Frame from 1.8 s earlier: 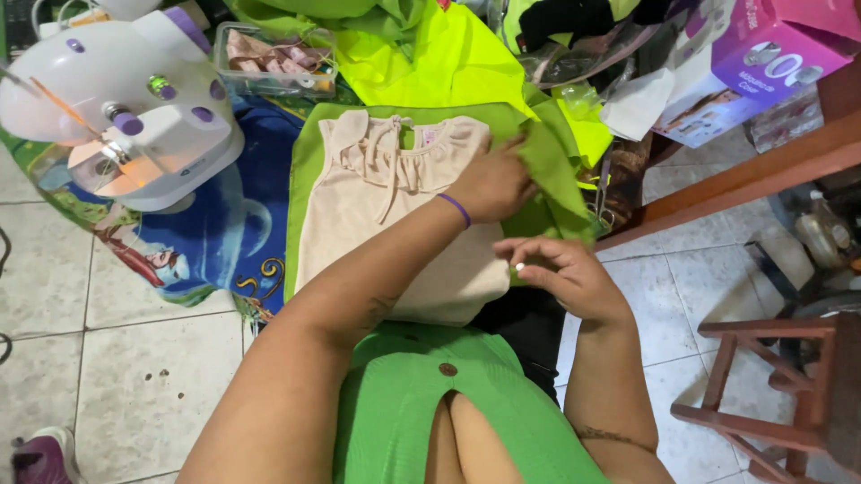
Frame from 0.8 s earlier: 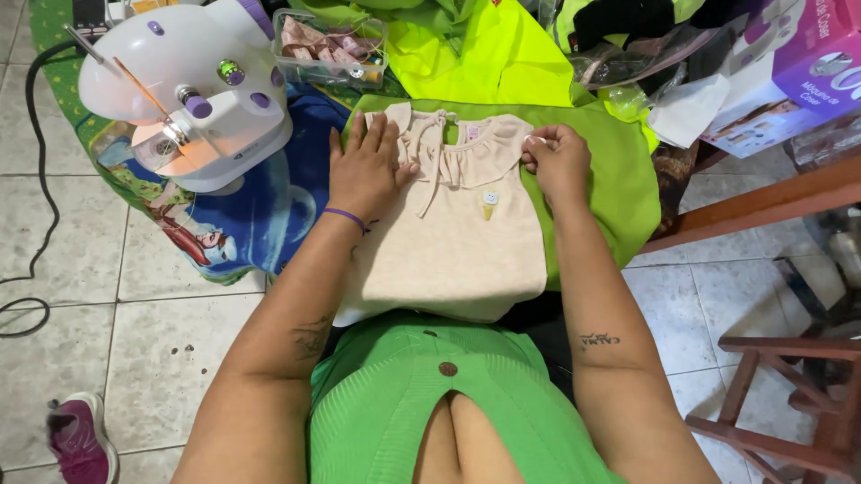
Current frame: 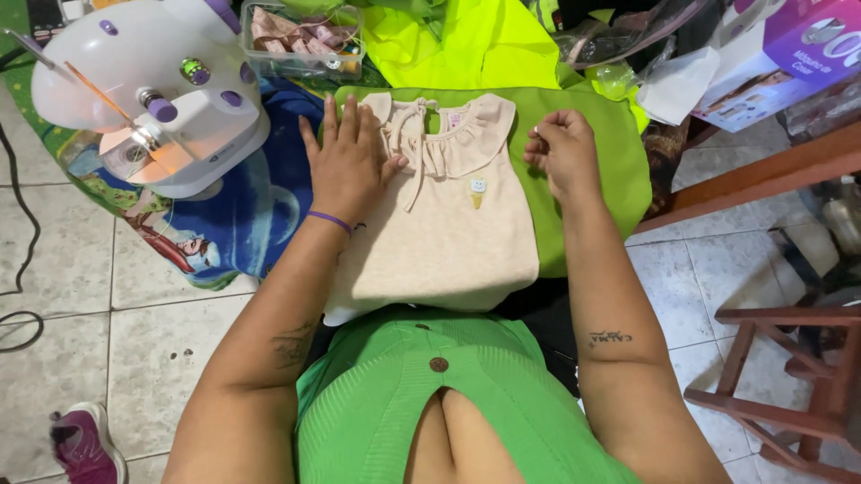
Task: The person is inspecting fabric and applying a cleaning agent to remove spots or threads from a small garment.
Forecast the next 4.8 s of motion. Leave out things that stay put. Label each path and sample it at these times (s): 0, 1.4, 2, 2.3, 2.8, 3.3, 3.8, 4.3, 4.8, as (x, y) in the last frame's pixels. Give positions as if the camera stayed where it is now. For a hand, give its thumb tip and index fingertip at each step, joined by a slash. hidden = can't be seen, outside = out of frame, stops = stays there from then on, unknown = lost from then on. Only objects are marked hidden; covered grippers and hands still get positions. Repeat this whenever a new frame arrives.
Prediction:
small white chalk stick: (537, 130) (512, 183) (512, 192) (532, 190) hidden hidden hidden (601, 169) (522, 114)
left hand: (409, 158)/(365, 109) (529, 229)/(498, 158) (527, 231)/(506, 162) (529, 230)/(504, 163) (529, 229)/(500, 160) (478, 159)/(452, 102) (507, 167)/(502, 122) (519, 175)/(501, 124) (524, 183)/(502, 125)
right hand: (540, 126)/(548, 120) (510, 191)/(515, 187) (512, 203)/(509, 194) (531, 197)/(540, 192) (512, 189)/(503, 174) (516, 189)/(504, 178) (527, 182)/(522, 164) (581, 171)/(578, 164) (522, 123)/(523, 109)

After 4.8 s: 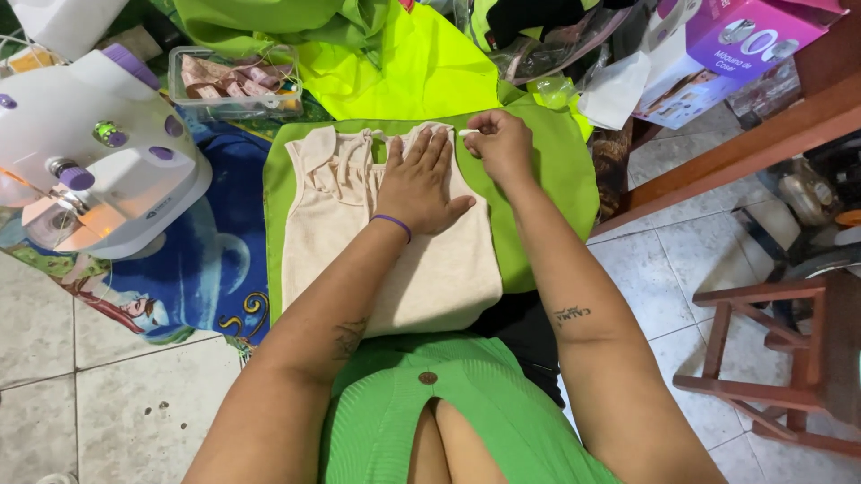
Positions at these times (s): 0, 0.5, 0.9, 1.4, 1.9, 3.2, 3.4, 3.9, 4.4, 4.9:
small white chalk stick: (468, 132) (457, 137) (457, 144) (459, 159) (475, 184) (545, 205) (522, 189) (442, 119) (449, 108) (442, 109)
left hand: (476, 200)/(450, 145) (478, 202)/(449, 145) (479, 203)/(449, 144) (482, 204)/(451, 144) (482, 203)/(451, 143) (419, 178)/(399, 131) (429, 216)/(409, 160) (470, 215)/(445, 157) (441, 179)/(437, 158) (426, 168)/(434, 154)
right hand: (469, 141)/(469, 127) (461, 143)/(460, 136) (464, 152)/(460, 146) (468, 165)/(464, 164) (479, 183)/(476, 189) (549, 209)/(551, 201) (527, 199)/(530, 183) (441, 121)/(436, 110) (458, 112)/(453, 107) (453, 109)/(449, 107)

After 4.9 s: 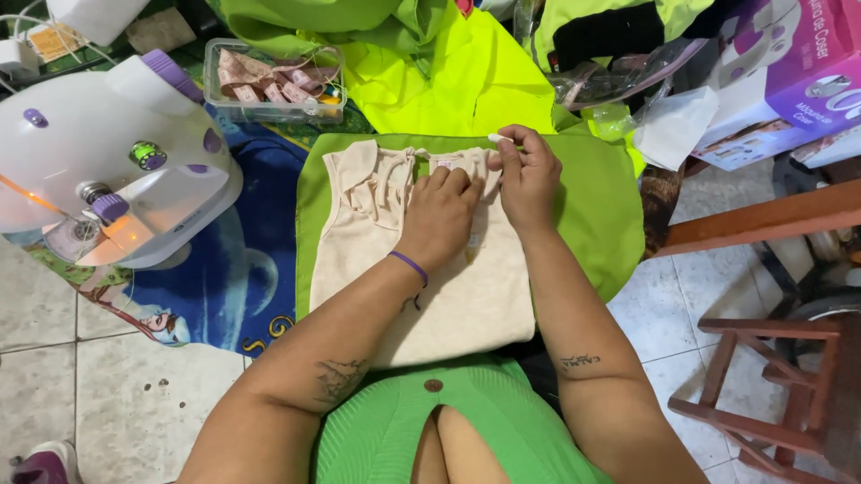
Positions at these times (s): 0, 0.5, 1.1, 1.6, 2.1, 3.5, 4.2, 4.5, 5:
small white chalk stick: (495, 137) (483, 139) (434, 150) (451, 148) (473, 147) (464, 146) (437, 140) (404, 137) (381, 145)
left hand: (470, 197)/(480, 183) (481, 215)/(489, 202) (493, 225)/(496, 199) (493, 222)/(502, 189) (494, 222)/(505, 188) (492, 226)/(502, 194) (424, 209)/(406, 166) stops
right hand: (508, 139)/(503, 135) (489, 138)/(485, 131) (442, 149)/(441, 140) (454, 148)/(454, 138) (478, 146)/(476, 142) (469, 152)/(468, 139) (440, 146)/(439, 137) (412, 141)/(407, 131) (390, 143)/(382, 136)

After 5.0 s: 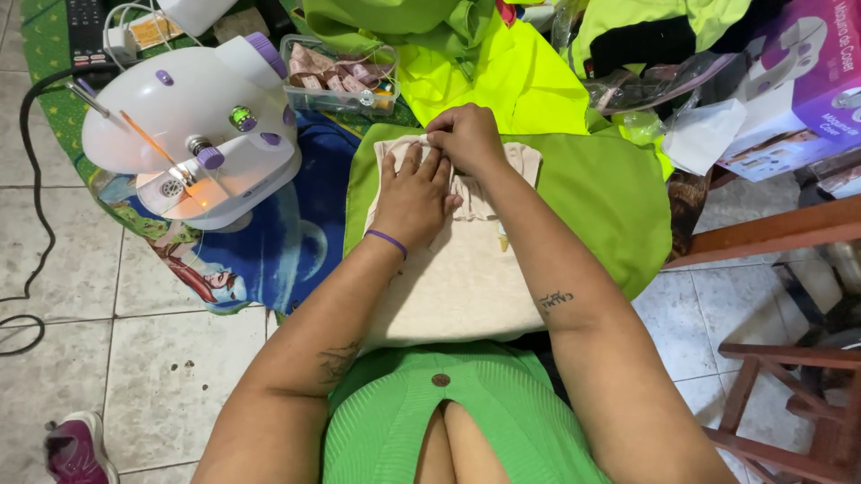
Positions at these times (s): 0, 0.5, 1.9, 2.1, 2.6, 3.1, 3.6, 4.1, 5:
small white chalk stick: (425, 137) (443, 140) (451, 127) (411, 129) (380, 143) (404, 138) (409, 124) (421, 130) (385, 134)
left hand: (462, 195)/(447, 158) (462, 195)/(449, 158) (461, 195)/(448, 159) (460, 195)/(447, 160) (453, 201)/(441, 180) (458, 195)/(446, 160) (457, 200)/(444, 164) (432, 184)/(425, 163) (427, 183)/(428, 158)
right hand: (434, 136)/(427, 128) (452, 142)/(445, 135) (458, 127)/(454, 119) (418, 124)/(412, 117) (384, 137)/(379, 132) (408, 132)/(403, 128) (416, 122)/(412, 115) (426, 132)/(422, 126) (391, 131)/(386, 120)

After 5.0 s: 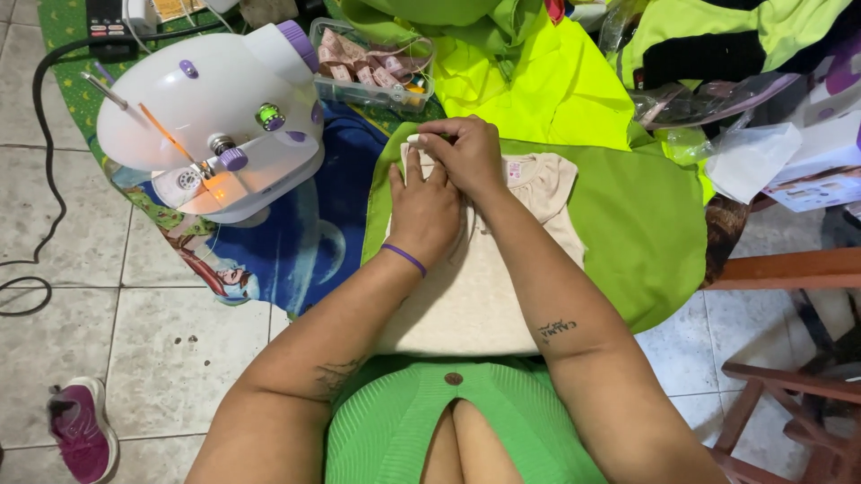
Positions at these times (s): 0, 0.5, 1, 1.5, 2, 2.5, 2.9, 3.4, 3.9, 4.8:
small white chalk stick: (414, 138) (428, 140) (445, 139) (456, 132) (443, 149) (453, 136) (463, 122) (463, 124) stops
left hand: (453, 192)/(455, 164) (452, 196)/(454, 167) (455, 192)/(452, 167) (403, 154)/(395, 150) (416, 143)/(421, 118) (398, 131)/(404, 121) (453, 177)/(449, 147) (441, 166)/(437, 162) (437, 169)/(440, 169) (450, 174)/(457, 163)
right hand: (421, 136)/(417, 123) (437, 140)/(427, 133) (455, 141)/(447, 131) (462, 133)/(457, 125) (449, 150)/(443, 145) (459, 138)/(454, 131) (469, 123)/(467, 117) (467, 122)/(466, 117) stops

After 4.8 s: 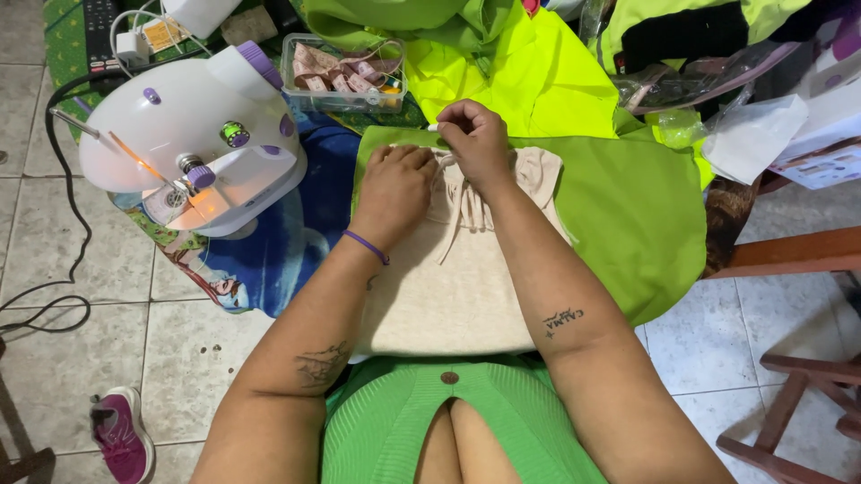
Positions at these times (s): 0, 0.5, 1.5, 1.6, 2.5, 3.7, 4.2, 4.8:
small white chalk stick: (433, 128) (415, 139) (456, 143) (451, 137) (397, 144) (399, 136) (380, 146) hidden
left hand: (431, 174)/(439, 163) (449, 191)/(443, 165) (447, 196)/(443, 164) (446, 196)/(443, 165) (447, 199)/(446, 169) (449, 200)/(418, 158) (447, 200)/(424, 171) (448, 199)/(426, 166)
right hand: (437, 127)/(433, 120) (425, 136)/(418, 127) (458, 144)/(452, 138) (457, 138)/(450, 131) (398, 146)/(394, 142) (413, 135)/(398, 129) (397, 143)/(380, 142) (409, 144)/(399, 147)

